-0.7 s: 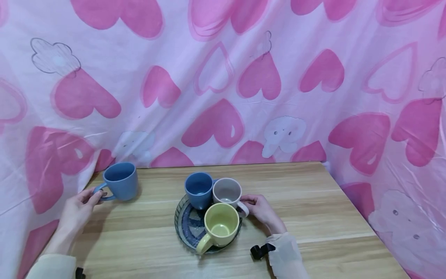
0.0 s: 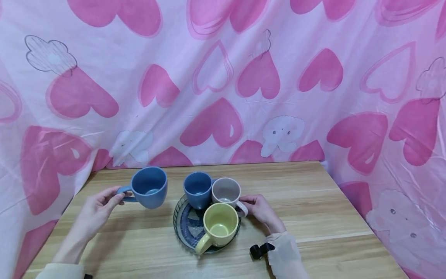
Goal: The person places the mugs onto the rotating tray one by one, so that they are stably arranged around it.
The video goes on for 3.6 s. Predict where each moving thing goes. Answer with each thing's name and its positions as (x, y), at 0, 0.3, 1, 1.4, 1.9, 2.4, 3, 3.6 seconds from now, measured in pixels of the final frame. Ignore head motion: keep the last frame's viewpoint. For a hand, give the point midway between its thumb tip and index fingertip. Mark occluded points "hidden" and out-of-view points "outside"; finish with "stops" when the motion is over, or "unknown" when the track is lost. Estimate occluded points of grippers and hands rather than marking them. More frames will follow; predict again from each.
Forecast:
large blue mug: (149, 188) (165, 197) (187, 214) (188, 213) (188, 215) stops
left hand: (124, 192) (140, 198) (165, 205) (166, 205) (170, 203) (176, 198) (173, 195) (162, 191)

